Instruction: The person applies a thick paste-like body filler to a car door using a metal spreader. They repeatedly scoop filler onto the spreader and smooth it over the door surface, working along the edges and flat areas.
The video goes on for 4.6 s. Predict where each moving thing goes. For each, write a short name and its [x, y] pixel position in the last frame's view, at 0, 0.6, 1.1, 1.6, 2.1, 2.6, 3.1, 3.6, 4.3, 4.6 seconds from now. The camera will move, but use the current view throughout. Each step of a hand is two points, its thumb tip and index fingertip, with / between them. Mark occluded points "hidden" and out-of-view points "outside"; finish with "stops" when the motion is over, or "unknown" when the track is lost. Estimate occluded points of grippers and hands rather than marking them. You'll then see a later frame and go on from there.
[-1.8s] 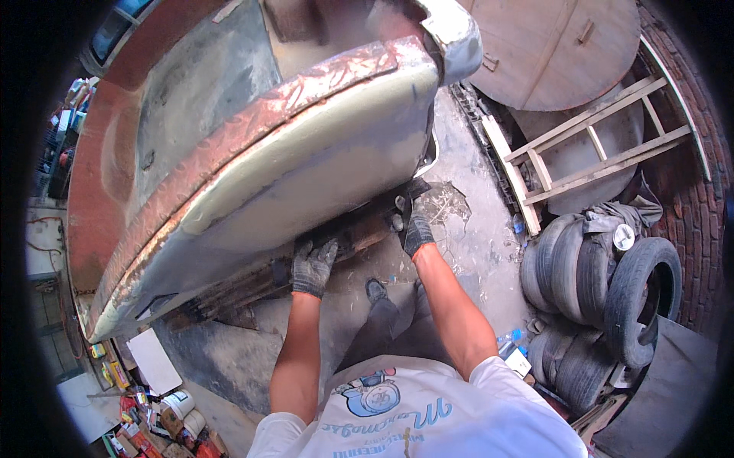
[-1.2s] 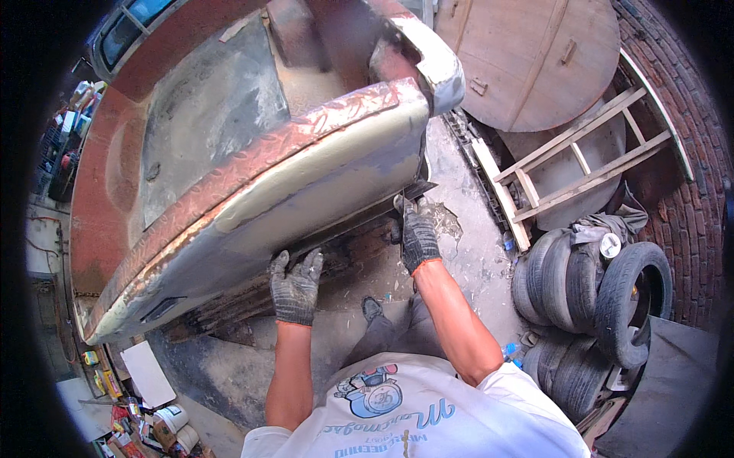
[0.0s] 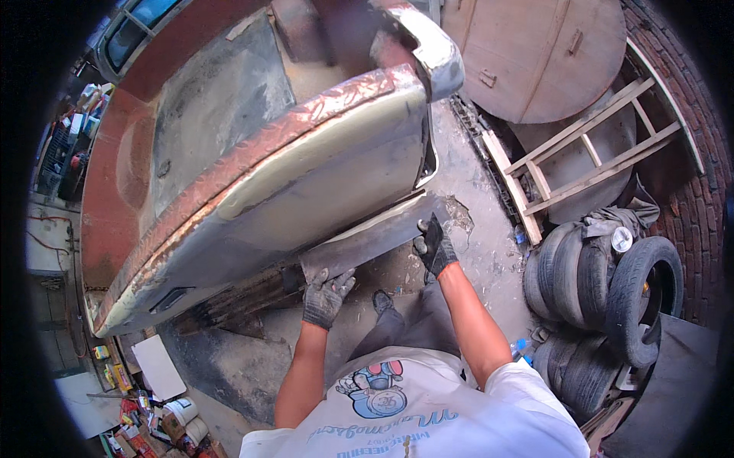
long metal spreader blade: [369, 238] [367, 228] [358, 213] [358, 204] [371, 234] [374, 230] [372, 229] [366, 219] [346, 186] [338, 178]
small metal spreader: [432, 237] [414, 229] [404, 215] [443, 214] [428, 237] [426, 228] [421, 226] [417, 210] [416, 190] [417, 184]
left hand: [323, 271]/[333, 263] [320, 257]/[328, 252] [284, 247]/[295, 240] [282, 264]/[288, 242] [329, 265]/[336, 262] [329, 256]/[338, 255] [325, 251]/[336, 248] [309, 245]/[321, 237] [261, 233]/[278, 219] [246, 228]/[266, 211]
right hand: [427, 218]/[425, 216] [410, 208]/[409, 211] [403, 199]/[401, 183] [431, 188]/[429, 182] [422, 217]/[419, 214] [426, 202]/[421, 205] [416, 205]/[416, 211] [414, 189]/[415, 196] [415, 148]/[408, 165] [415, 138]/[407, 158]

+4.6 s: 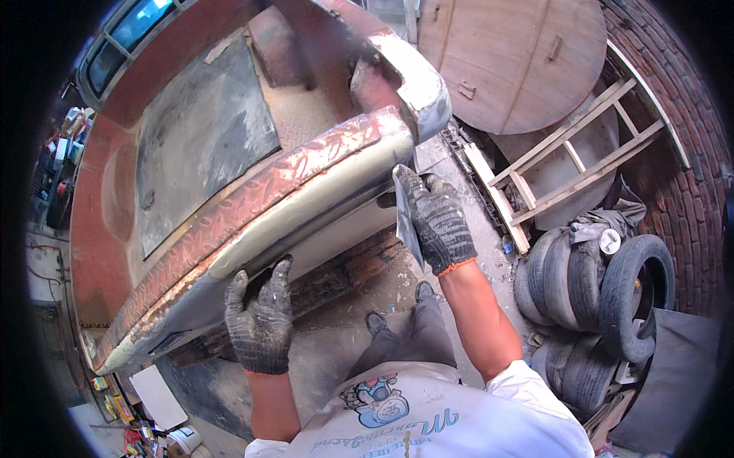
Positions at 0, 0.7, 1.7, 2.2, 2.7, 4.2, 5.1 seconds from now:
long metal spreader blade: [327, 221] [348, 219] [309, 343] [303, 352] [308, 349] [361, 346] [194, 274]
small metal spreader: [406, 220] [414, 225] [432, 281] [400, 229] [399, 225] [429, 349] [404, 262]
left hand: [238, 276]/[256, 256] [238, 302]/[244, 264] [292, 366]/[303, 362] [281, 379]/[291, 377] [285, 377]/[293, 376] [296, 334]/[299, 316] [110, 305]/[111, 275]
right hand: [402, 173]/[395, 193] [417, 185]/[414, 174] [437, 283]/[439, 275] [407, 240]/[407, 228] [402, 236]/[401, 220] [425, 346]/[398, 343] [412, 256]/[413, 252]

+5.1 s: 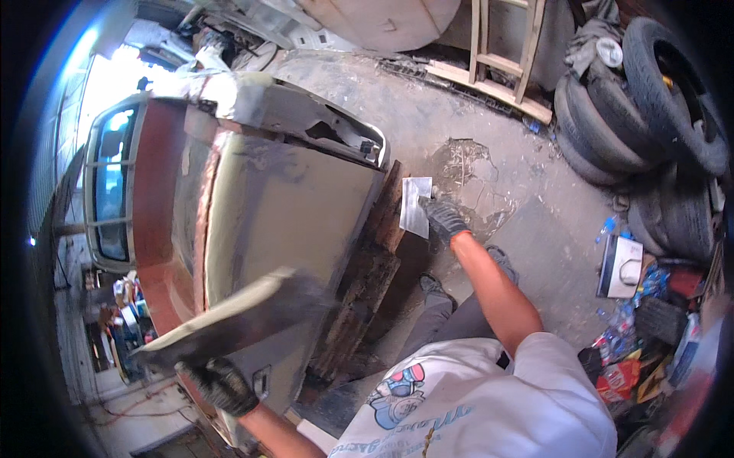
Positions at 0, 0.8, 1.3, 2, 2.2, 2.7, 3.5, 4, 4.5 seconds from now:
long metal spreader blade: [235, 321] [143, 307] [151, 308] [152, 307] [151, 307] [172, 318] [176, 328] [178, 329] [266, 379]
small metal spreader: [415, 206] [377, 183] [353, 172] [275, 150] [284, 148] [387, 164] [389, 171] [322, 148] [335, 227]
left hand: [185, 371]/[178, 352] [134, 357]/[127, 338] [135, 356]/[128, 337] [144, 347]/[130, 343] [144, 349]/[131, 345] [155, 377]/[145, 360] [154, 376]/[145, 360] [157, 386]/[154, 375] [231, 387]/[210, 378]
right hand: [416, 196]/[419, 191] [375, 189]/[378, 188] [345, 188]/[358, 169] [267, 181]/[280, 161] [301, 164]/[306, 155] [390, 168]/[382, 161] [391, 179]/[385, 171] [348, 168]/[336, 148] [331, 209]/[322, 188]

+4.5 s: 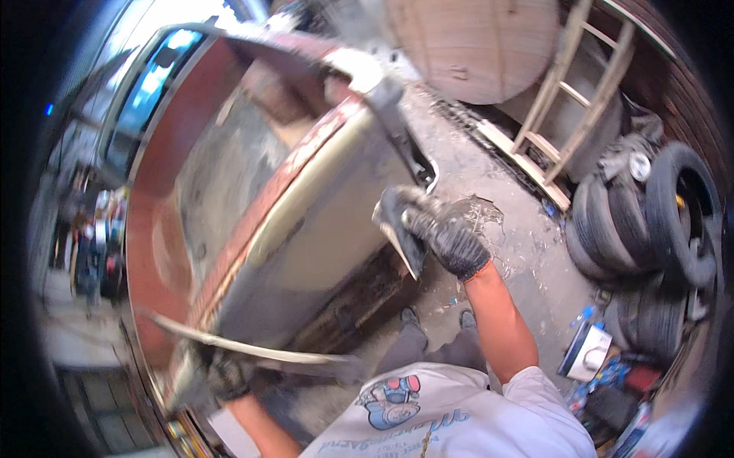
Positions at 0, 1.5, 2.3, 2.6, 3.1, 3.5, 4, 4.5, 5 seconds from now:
long metal spreader blade: [250, 355] [178, 361] [183, 354] [185, 356] [181, 355] [183, 351] [187, 348] [194, 340] [244, 341]
small metal spreader: [398, 235] [360, 271] [283, 256] [383, 266] [374, 257] [354, 243] [298, 243] [338, 251] [356, 327]
left hand: [209, 351]/[188, 334] [152, 377]/[137, 368] [157, 374]/[141, 366] [154, 371]/[139, 362] [148, 366]/[131, 355] [149, 361]/[133, 351] [149, 364]/[141, 345] [162, 352]/[142, 344] [198, 378]/[193, 361]
right hand: [405, 219]/[396, 198] [360, 264]/[363, 258] [275, 271]/[287, 267] [392, 258]/[384, 255] [379, 249]/[378, 247] [346, 249]/[357, 245] [287, 259]/[301, 254] [340, 261]/[339, 260] [365, 336]/[367, 339]

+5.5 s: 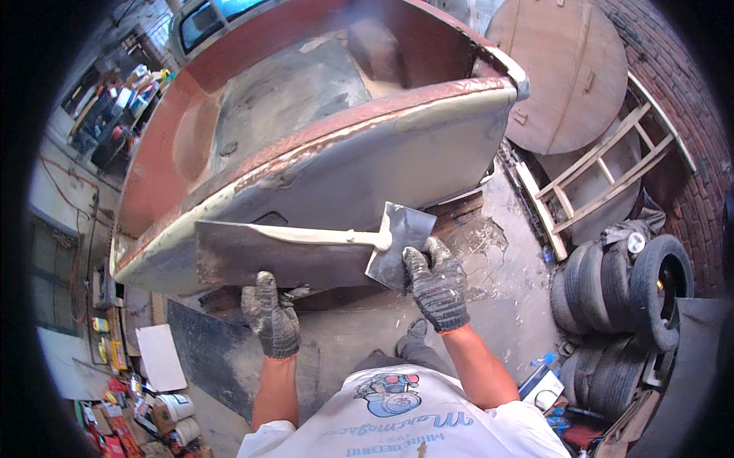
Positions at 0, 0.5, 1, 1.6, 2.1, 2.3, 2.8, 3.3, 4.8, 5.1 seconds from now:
long metal spreader blade: [292, 256] [310, 294] [335, 336] [259, 351] [219, 339] [258, 326] [211, 302] [207, 263] [171, 271] [170, 269]
small metal spreader: [400, 246] [353, 283] [360, 290] [444, 338] [455, 331] [456, 311] [408, 257] [301, 268] [290, 185] [277, 189]
left hand: [262, 276]/[261, 264] [315, 317]/[313, 334] [330, 350]/[320, 362] [217, 357]/[220, 347] [208, 346]/[211, 329] [250, 341]/[255, 332] [221, 321]/[215, 305] [234, 295]/[241, 295] [177, 299]/[178, 284] [179, 300]/[179, 284]
right hand: [410, 251]/[414, 257] [363, 285]/[367, 281] [368, 301]/[367, 306] [454, 344]/[455, 339] [466, 341]/[469, 337] [466, 322]/[469, 309] [420, 264]/[421, 254] [308, 273]/[316, 276] [309, 206]/[289, 186] [297, 206]/[275, 188]

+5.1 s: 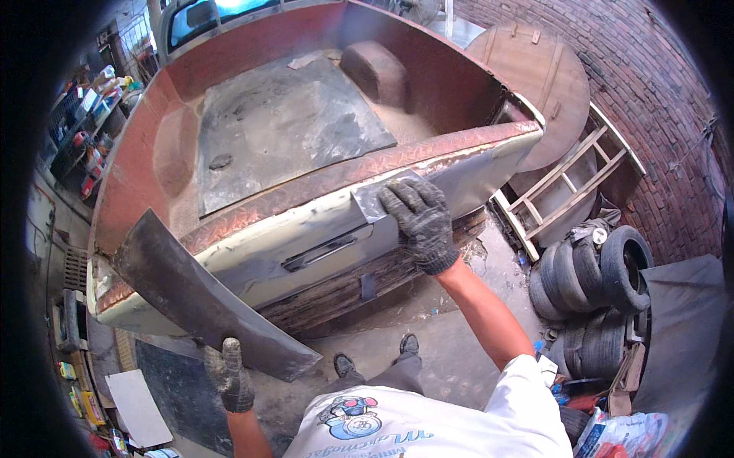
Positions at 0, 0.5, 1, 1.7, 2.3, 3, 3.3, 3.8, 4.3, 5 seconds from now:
long metal spreader blade: [204, 301] [206, 288] [215, 285] [222, 285] [216, 290] [371, 302] [377, 344] [389, 341] [411, 283] [409, 272]
small metal spreader: [384, 197] [408, 195] [435, 186] [440, 192] [407, 205] [471, 253] [439, 288] [458, 282] [484, 253] [505, 216]
left hand: [228, 342]/[214, 321] [221, 338]/[213, 317] [221, 332]/[210, 318] [223, 337]/[213, 324] [212, 336]/[207, 330] [343, 309]/[344, 301] [421, 298]/[432, 300] [415, 309]/[428, 308] [417, 292]/[430, 291] [419, 274]/[432, 275]
right hand: [406, 215]/[386, 195] [420, 218]/[404, 198] [444, 207]/[433, 185] [445, 209]/[441, 191] [408, 224]/[406, 207] [457, 274]/[471, 256] [444, 318]/[439, 296] [461, 309]/[456, 289] [489, 273]/[486, 251] [519, 230]/[523, 220]

